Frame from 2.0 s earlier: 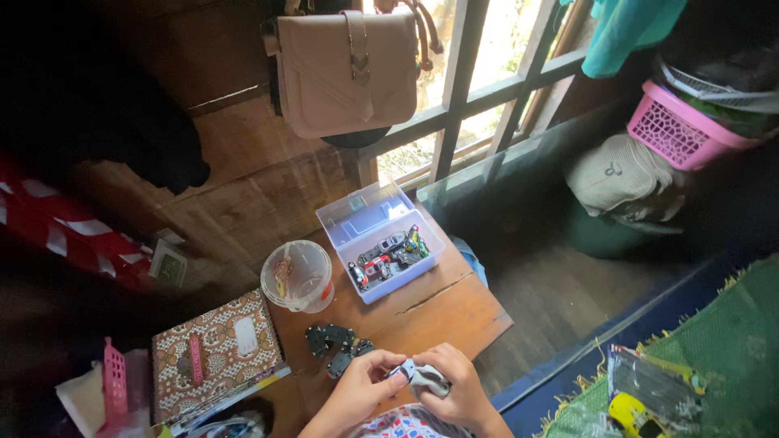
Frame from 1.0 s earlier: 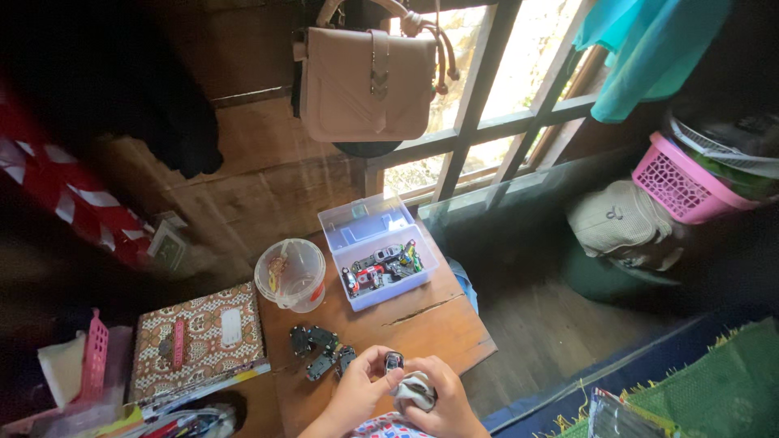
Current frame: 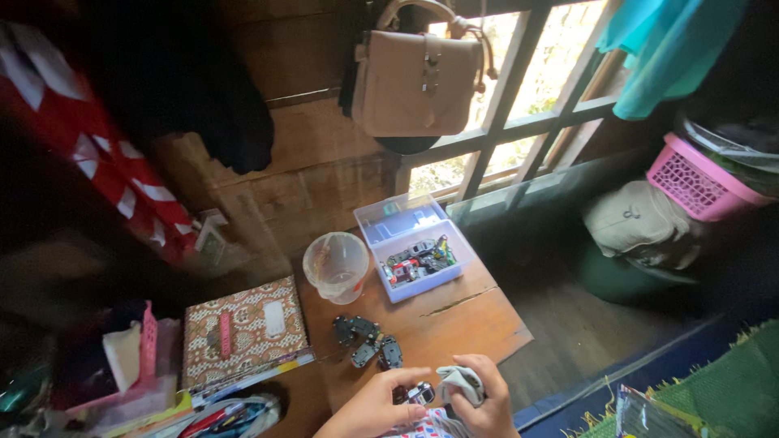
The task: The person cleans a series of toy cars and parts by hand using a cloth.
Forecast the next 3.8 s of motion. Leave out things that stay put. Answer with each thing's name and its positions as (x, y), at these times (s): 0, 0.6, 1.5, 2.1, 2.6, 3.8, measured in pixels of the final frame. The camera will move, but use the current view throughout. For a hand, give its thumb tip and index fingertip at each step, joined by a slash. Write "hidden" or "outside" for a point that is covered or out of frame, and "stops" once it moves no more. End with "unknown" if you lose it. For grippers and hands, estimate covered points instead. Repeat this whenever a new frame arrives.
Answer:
light grey cloth: (460, 386) (443, 386) (463, 363) (471, 364) (468, 345) (456, 334)
silver and black toy car: (416, 394) (414, 373) (440, 389) (443, 367) (434, 346) (403, 270)
left hand: (424, 415)/(431, 372) (416, 384)/(412, 364) (441, 396)/(442, 380) (452, 371)/(450, 355) (448, 349)/(445, 336) (400, 288)/(400, 276)
right hand: (456, 390)/(459, 358) (438, 391)/(436, 365) (452, 367)/(457, 350) (463, 368)/(465, 350) (460, 349)/(467, 328) (449, 342)/(455, 318)

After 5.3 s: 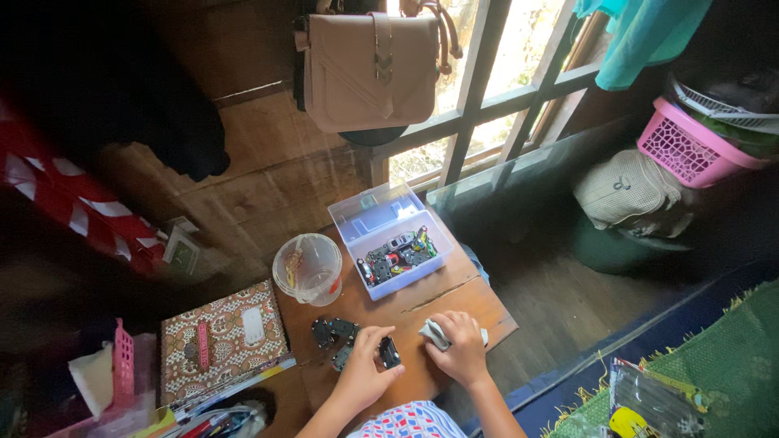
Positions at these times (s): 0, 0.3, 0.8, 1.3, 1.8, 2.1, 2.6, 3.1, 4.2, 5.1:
light grey cloth: (436, 335) (410, 361) (427, 349) (450, 349) (440, 374) (422, 405) (394, 429) outside outside outside
white, red and yellow toy car: (388, 353) (395, 355) (407, 358) (406, 348) (403, 397) (383, 413) outside outside outside outside
left hand: (399, 372)/(392, 329) (411, 376)/(410, 340) (426, 384)/(417, 340) (415, 383)/(411, 322) (407, 430)/(415, 364) outside/(391, 380) outside outside outside outside/(329, 432)
right hand: (428, 342)/(433, 319) (403, 370)/(404, 349) (419, 354)/(421, 338) (456, 335)/(451, 322) (428, 373)/(432, 356) (410, 403)/(414, 384) (381, 431)/(389, 410) outside outside outside

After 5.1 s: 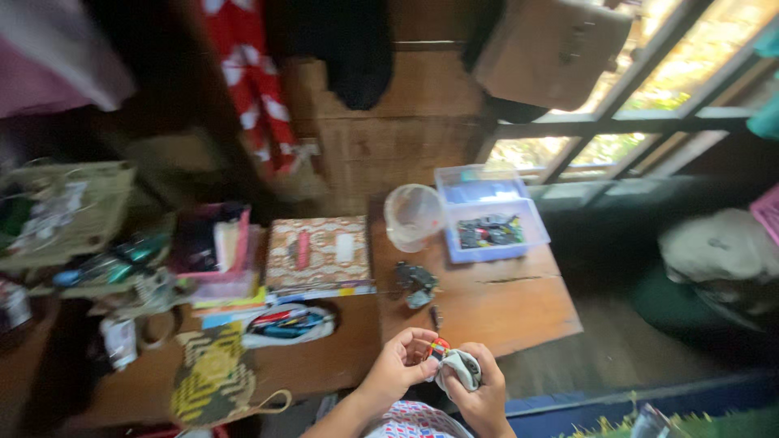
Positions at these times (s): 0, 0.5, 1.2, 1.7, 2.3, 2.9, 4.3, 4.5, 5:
light grey cloth: (460, 369) (534, 353) (560, 339) (547, 329) (524, 324) (526, 339) (538, 332) (520, 330) (536, 326)
white, red and yellow toy car: (436, 349) (470, 344) (491, 323) (495, 330) (477, 325) (483, 322) (476, 318) (475, 328) (487, 328)
left hand: (437, 364)/(436, 340) (490, 347)/(491, 335) (515, 327)/(510, 311) (509, 333)/(514, 319) (496, 328)/(505, 305) (497, 327)/(494, 301) (490, 321)/(497, 304) (493, 328)/(505, 310) (497, 329)/(509, 309)
right hand: (448, 372)/(456, 357) (523, 348)/(532, 337) (550, 336)/(559, 325) (535, 327)/(549, 317) (509, 324)/(527, 310) (516, 339)/(521, 327) (527, 331)/(541, 318) (508, 334)/(529, 316) (524, 326)/(542, 312)

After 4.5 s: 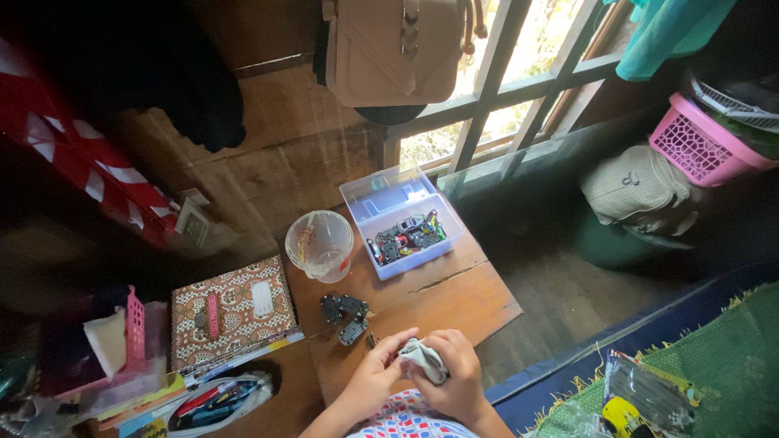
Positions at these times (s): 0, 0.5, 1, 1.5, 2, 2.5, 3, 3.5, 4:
light grey cloth: (424, 359) (441, 344) (424, 349) (444, 319) (433, 325) stops
white, red and yellow toy car: (399, 353) (410, 350) (404, 350) (411, 344) (395, 248) (397, 234) stops
red and white toy car: (352, 332) (352, 332) (352, 332) (352, 332) (352, 332) (352, 332) (349, 331) (352, 331) (391, 325)
left hand: (406, 357)/(416, 331) (409, 359)/(417, 330) (409, 356)/(415, 330) (405, 353)/(409, 326) (401, 262)/(397, 233) (349, 312)/(337, 289) (356, 346)/(340, 309) (357, 341)/(347, 308) (391, 332)/(384, 308)
right hand: (415, 366)/(426, 343) (431, 348)/(442, 328) (415, 353)/(426, 330) (434, 323)/(444, 307) (427, 333)/(434, 312) stops

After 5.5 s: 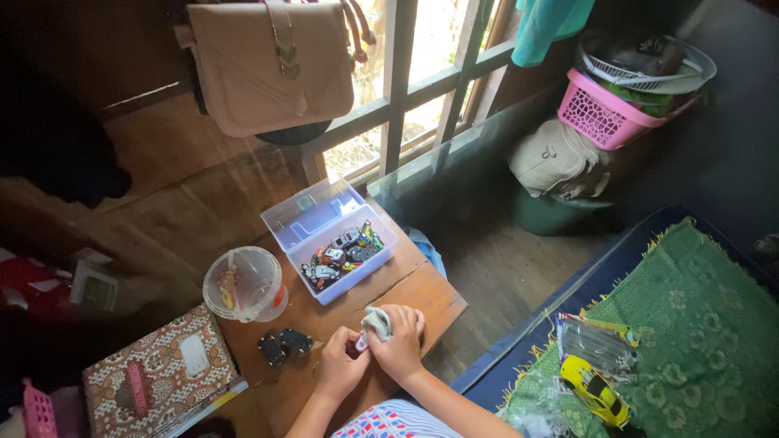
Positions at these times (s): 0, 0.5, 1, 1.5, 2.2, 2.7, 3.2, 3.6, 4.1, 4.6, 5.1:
red and white toy car: (360, 342) (355, 340) (350, 330) (354, 339) (349, 324) (351, 328) (351, 328) (356, 330) (351, 327) (352, 327) (347, 333)
left hand: (369, 345)/(358, 342) (364, 346)/(353, 337) (351, 339)/(345, 318) (356, 344)/(356, 329) (357, 333)/(348, 323) (351, 338)/(347, 320) (352, 338)/(349, 322) (357, 339)/(355, 324) (355, 342)/(351, 317) (359, 337)/(351, 319) (356, 344)/(342, 324)
right hand: (369, 329)/(377, 312) (367, 327)/(374, 308) (365, 338)/(369, 318) (365, 339)/(370, 321) (362, 333)/(367, 316) (363, 336)/(367, 317) stops

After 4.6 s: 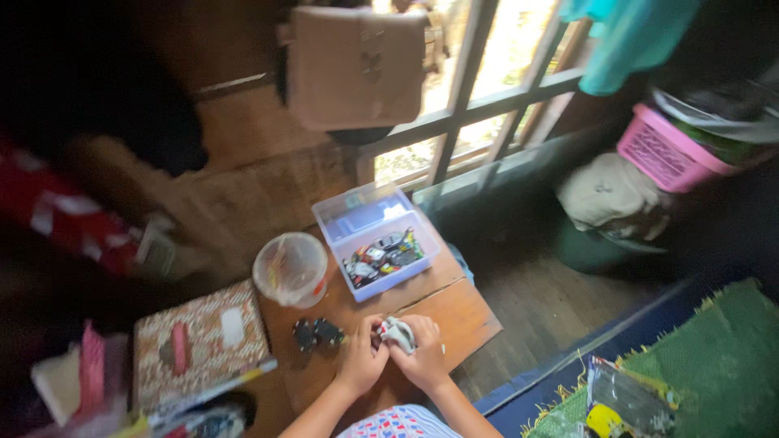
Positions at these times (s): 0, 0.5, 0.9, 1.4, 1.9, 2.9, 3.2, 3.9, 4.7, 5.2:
red and white toy car: (382, 330) (377, 334) (373, 337) (384, 341) (379, 350) (380, 342) stops
left hand: (386, 341)/(381, 322) (383, 347)/(372, 326) (380, 348)/(371, 329) (389, 354)/(380, 331) (380, 361)/(374, 337) (386, 352)/(371, 330) (384, 348)/(370, 326) (383, 345)/(375, 327) (372, 343)/(370, 328) (382, 353)/(373, 330)

